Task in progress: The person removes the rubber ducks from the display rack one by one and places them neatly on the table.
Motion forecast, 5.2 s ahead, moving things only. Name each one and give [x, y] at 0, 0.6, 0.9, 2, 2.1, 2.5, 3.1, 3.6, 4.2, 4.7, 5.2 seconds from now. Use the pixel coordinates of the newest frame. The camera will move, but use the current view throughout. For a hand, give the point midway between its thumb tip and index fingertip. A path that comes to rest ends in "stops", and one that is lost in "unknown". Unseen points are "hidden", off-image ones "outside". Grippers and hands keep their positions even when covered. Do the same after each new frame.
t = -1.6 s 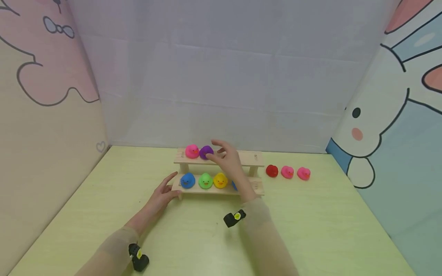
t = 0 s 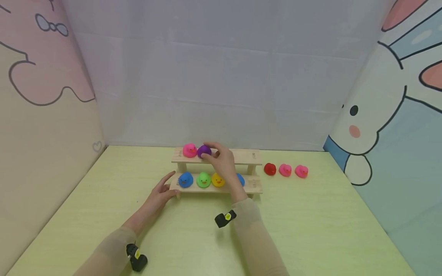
purple rubber duck: [204, 152] [207, 152] [215, 153] [231, 159] [233, 161] [245, 165] [265, 169] [273, 177] [274, 184] stops
right hand: [202, 149] [205, 150] [213, 151] [230, 158] [232, 160] [245, 164] [266, 168] [274, 176] [275, 183] stops

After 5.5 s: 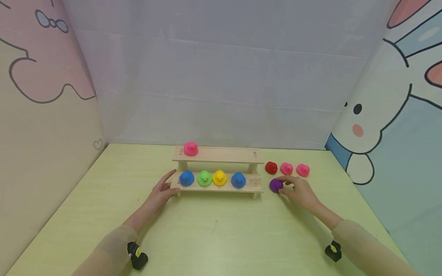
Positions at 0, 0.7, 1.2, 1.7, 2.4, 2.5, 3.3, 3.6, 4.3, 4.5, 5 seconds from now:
right hand: [277, 184] [281, 179] [282, 164] [267, 155] [222, 148] [218, 147] [192, 143] [190, 145] stops

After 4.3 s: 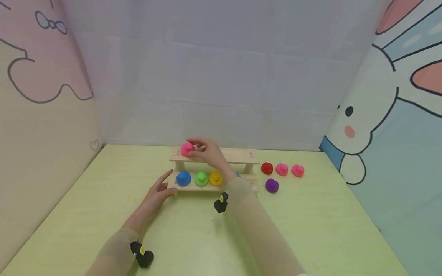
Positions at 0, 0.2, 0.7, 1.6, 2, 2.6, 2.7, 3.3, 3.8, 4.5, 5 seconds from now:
pink rubber duck: [187, 150] [187, 150] [187, 149] [202, 143] [221, 153] [257, 173] [263, 174] [289, 180] [289, 181] [289, 185] [289, 186]
right hand: [186, 147] [186, 147] [187, 147] [202, 140] [223, 151] [260, 175] [266, 177] [290, 179] [291, 180] [291, 183] [290, 185]

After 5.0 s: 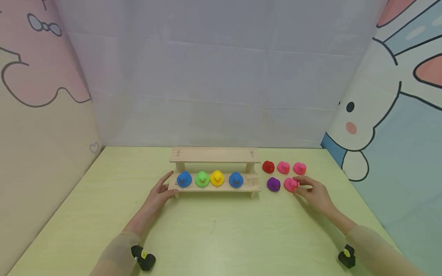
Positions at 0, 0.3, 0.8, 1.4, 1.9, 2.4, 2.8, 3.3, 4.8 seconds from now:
right hand: [293, 183] [293, 184] [293, 182] [291, 180] [290, 177] [278, 178] [262, 180] [245, 180] [234, 180]

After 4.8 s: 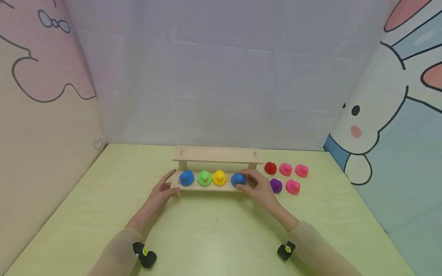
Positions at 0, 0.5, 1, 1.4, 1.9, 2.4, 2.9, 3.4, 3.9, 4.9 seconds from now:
blue rubber duck: [238, 180] [238, 180] [237, 180] [243, 178] [261, 179] [277, 177] [296, 174] [312, 177] [316, 181] [310, 187]
right hand: [236, 180] [236, 180] [236, 179] [243, 178] [260, 177] [277, 176] [295, 172] [313, 175] [317, 179] [310, 185]

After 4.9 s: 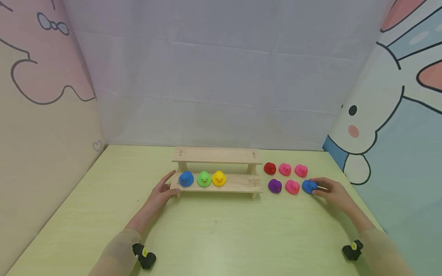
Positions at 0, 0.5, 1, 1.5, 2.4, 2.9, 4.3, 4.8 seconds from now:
right hand: [310, 185] [310, 186] [311, 181] [307, 169] [267, 166] [237, 170] [218, 176] [217, 177]

